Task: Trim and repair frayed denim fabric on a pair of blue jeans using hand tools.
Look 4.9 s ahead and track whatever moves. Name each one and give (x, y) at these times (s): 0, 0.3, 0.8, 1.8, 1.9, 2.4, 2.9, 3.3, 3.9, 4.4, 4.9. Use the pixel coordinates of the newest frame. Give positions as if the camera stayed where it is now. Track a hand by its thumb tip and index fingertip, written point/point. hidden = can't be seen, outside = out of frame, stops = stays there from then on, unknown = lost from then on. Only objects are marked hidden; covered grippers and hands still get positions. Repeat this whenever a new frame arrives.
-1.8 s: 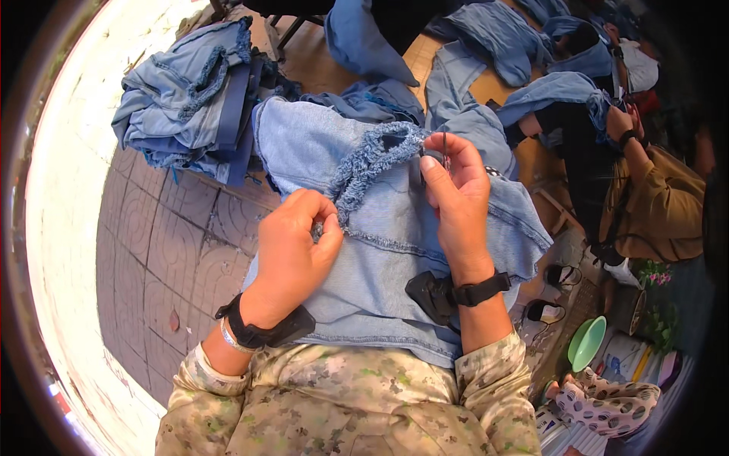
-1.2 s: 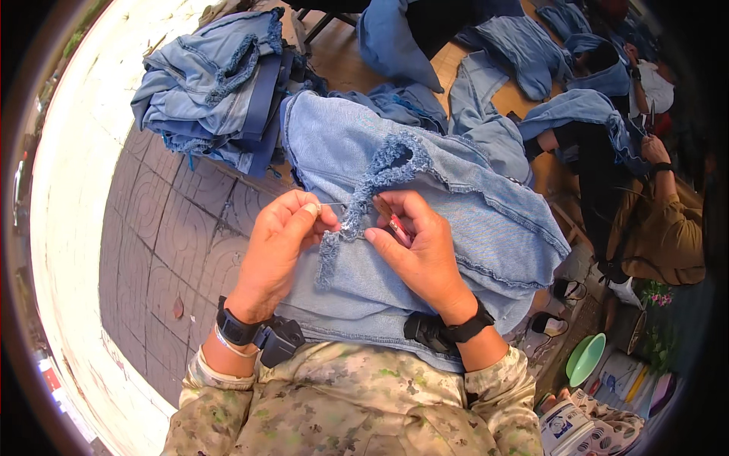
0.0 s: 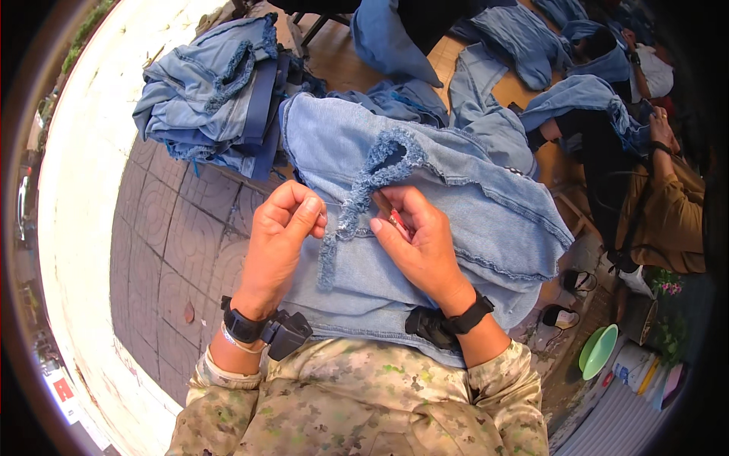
light blue jeans with frayed hem: (412, 217) (412, 216) (415, 216) (400, 207) (399, 206) (396, 207) (405, 211) stops
red-handled thread snips: (394, 218) (397, 214) (398, 212) (365, 208) (363, 204) (349, 213) (385, 208) (382, 210) (382, 211) (392, 220) (380, 244)
left hand: (316, 196)/(319, 209) (346, 193)/(342, 211) (317, 190)/(303, 222) (309, 191)/(307, 219) (308, 190)/(306, 218) (307, 189)/(307, 217) (343, 229)/(336, 233) (345, 223)/(339, 225) (295, 202)/(298, 208) (354, 242)/(351, 243) (345, 239)/(346, 241)
right hand: (375, 223)/(385, 203) (378, 221)/(386, 199) (379, 219)/(385, 199) (369, 216)/(383, 220) (369, 215)/(383, 217) (362, 226)/(374, 228) (373, 213)/(378, 200) (372, 214)/(379, 201) (375, 217)/(379, 202) (374, 224)/(382, 204) (389, 255)/(382, 231)

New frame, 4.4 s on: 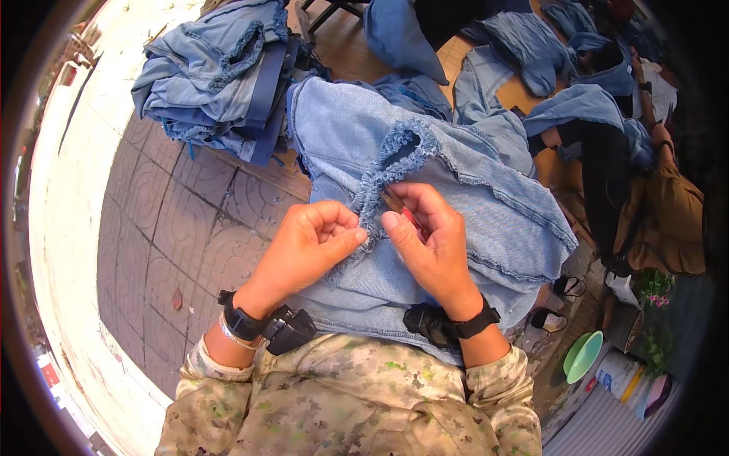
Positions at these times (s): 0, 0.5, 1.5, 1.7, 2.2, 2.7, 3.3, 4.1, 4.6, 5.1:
light blue jeans with frayed hem: (421, 209) (421, 211) (421, 209) (422, 209) (424, 209) (420, 210) (418, 212) (406, 210) (412, 211) (413, 218)
red-handled thread snips: (404, 213) (393, 237) (390, 239) (387, 237) (384, 227) (376, 233) (365, 241) (387, 232) (398, 218) (405, 216)
left hand: (364, 234)/(360, 235) (355, 230)/(355, 232) (359, 236)/(361, 229) (370, 241)/(370, 236) (359, 238)/(356, 240) (354, 240)/(350, 244) (336, 225)/(332, 227) (232, 255)/(222, 249) (335, 276)/(317, 274) (274, 259)/(264, 265)
right hand: (386, 216)/(395, 196) (400, 248)/(397, 224) (389, 249)/(390, 218) (391, 248)/(393, 218) (393, 239)/(392, 210) (388, 247)/(379, 213) (376, 255)/(374, 233) (366, 245)/(373, 202) (381, 223)/(388, 199) (385, 219)/(394, 199)

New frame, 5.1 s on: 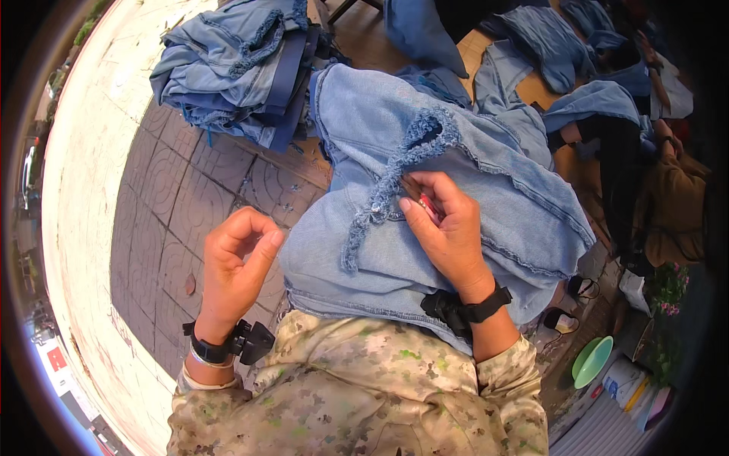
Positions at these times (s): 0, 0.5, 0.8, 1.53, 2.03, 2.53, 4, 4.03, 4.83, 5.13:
light blue jeans with frayed hem: (431, 203) (436, 206) (436, 205) (441, 203) (469, 200) (471, 203) (463, 208) (464, 208) (469, 217) (471, 220)
red-handled thread snips: (423, 201) (421, 202) (417, 207) (414, 215) (491, 196) (488, 204) (467, 205) (468, 206) (450, 280) (444, 272)
left hand: (290, 239)/(279, 245) (351, 231)/(343, 234) (276, 199)/(277, 207) (312, 212)/(312, 209) (409, 230)/(420, 208) (415, 214)/(422, 207) (395, 220)/(391, 221) (395, 217)/(390, 219) (389, 221)/(388, 218) (389, 236)/(389, 235)
right hand: (403, 204)/(413, 184) (402, 205)/(412, 184) (399, 215)/(402, 184) (400, 226)/(394, 201) (468, 218)/(465, 195) (469, 226)/(470, 212) (429, 224)/(434, 199) (429, 223)/(433, 199) (465, 248)/(409, 273) (448, 238)/(404, 268)

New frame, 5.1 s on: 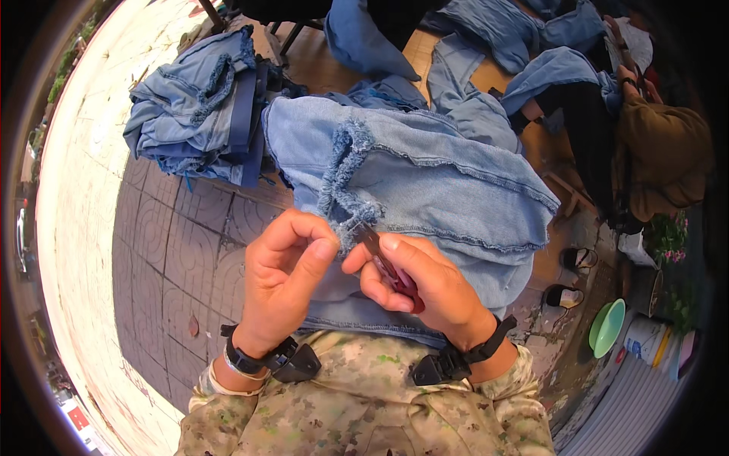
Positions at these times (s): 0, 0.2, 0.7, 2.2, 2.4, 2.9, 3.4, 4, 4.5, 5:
light blue jeans with frayed hem: (404, 214) (404, 214) (399, 214) (394, 201) (385, 203) (379, 212) (381, 216) (378, 209) (358, 208) (356, 209)
red-handled thread snips: (391, 269) (390, 264) (392, 253) (396, 253) (386, 252) (376, 274) (338, 282) (331, 273) (362, 251) (384, 286)
left hand: (328, 244)/(329, 243) (326, 249)/(327, 251) (294, 228)/(302, 235) (326, 259)/(315, 258) (317, 267)/(311, 263) (291, 256)/(308, 270) (298, 264)/(312, 278) (296, 259)/(310, 274) (269, 258)/(275, 257) (304, 263)/(284, 219)
right hand: (387, 236)/(354, 272) (393, 230)/(358, 266) (393, 226)/(367, 259) (395, 224)/(376, 248) (386, 228)/(368, 252) (375, 247)/(352, 273) (332, 270)/(321, 294) (333, 269)/(327, 295) (350, 264)/(352, 239) (372, 298)/(365, 276)

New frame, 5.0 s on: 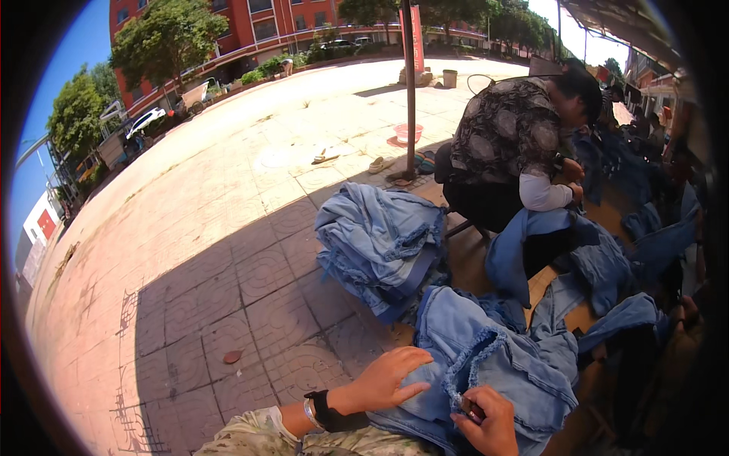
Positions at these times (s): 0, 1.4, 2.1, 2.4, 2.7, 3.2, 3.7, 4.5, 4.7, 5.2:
red-handled thread snips: (474, 412) (508, 367) (513, 368) (510, 388) (505, 400) (499, 395) (498, 404) (500, 394) (492, 405) (485, 410)
left hand: (427, 387)/(432, 359) (467, 348)/(469, 361) (465, 377)/(469, 366) (455, 381)/(458, 378) (445, 363)/(434, 368) (427, 358)/(433, 354) (388, 352)/(387, 356) (431, 384)/(436, 376) (427, 383)/(431, 377) (434, 398)/(439, 389)
right hand: (462, 416)/(469, 403) (491, 371)/(493, 367) (499, 372)/(498, 368) (497, 394)/(495, 386) (492, 405)/(491, 397) (490, 404)/(484, 396) (488, 410)/(483, 402) (484, 399)/(486, 388) (481, 406)/(478, 398) (475, 412)/(471, 403)

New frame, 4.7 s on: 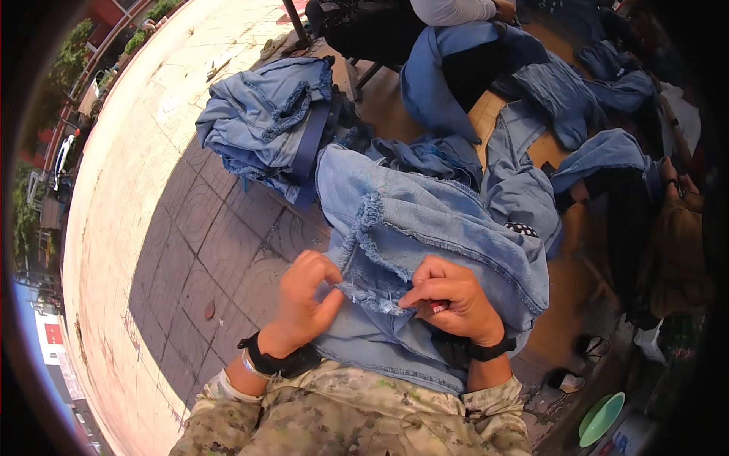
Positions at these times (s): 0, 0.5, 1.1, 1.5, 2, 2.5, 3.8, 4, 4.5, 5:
light blue jeans with frayed hem: (427, 268) (424, 270) (419, 270) (420, 268) (421, 271) (411, 276) (405, 290) stops
red-handled thread snips: (433, 308) (426, 314) (428, 306) (448, 301) (483, 295) hidden (340, 411) (339, 407) (386, 327) (407, 317)
left hand: (337, 289)/(335, 282) (350, 310)/(351, 297) (298, 278)/(294, 258) (359, 248)/(358, 244) (327, 230)/(333, 250) (308, 242)/(312, 243) (350, 238)/(364, 239) (349, 231)/(364, 235) (345, 269)/(362, 248) (346, 271)/(363, 252)
right hand: (418, 309)/(406, 303) (415, 317)/(401, 308) (412, 312)/(402, 304) (431, 314)/(419, 306) (469, 317)/(458, 305) (553, 325)/(541, 326) (348, 420)/(344, 411) (347, 413)/(332, 406) (365, 331)/(357, 308) (374, 304)/(385, 306)

